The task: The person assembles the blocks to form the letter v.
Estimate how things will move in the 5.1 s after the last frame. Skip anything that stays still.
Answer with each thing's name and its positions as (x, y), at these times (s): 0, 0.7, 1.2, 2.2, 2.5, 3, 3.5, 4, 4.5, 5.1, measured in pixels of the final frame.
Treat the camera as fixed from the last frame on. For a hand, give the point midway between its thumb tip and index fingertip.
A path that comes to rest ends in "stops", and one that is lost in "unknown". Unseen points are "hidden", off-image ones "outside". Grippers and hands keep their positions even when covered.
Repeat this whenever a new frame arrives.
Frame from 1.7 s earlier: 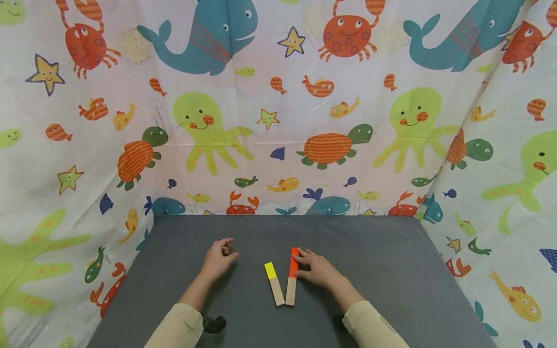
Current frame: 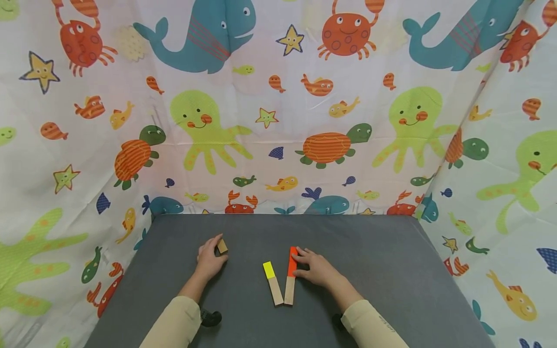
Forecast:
small plain wooden block: (222, 246) (222, 247) (224, 247) (232, 244) (236, 244) (244, 243) (252, 244) (257, 247) (262, 251) (264, 253)
left hand: (227, 244) (225, 244) (228, 245) (237, 243) (241, 243) (249, 241) (256, 242) (262, 244) (266, 249) (268, 252)

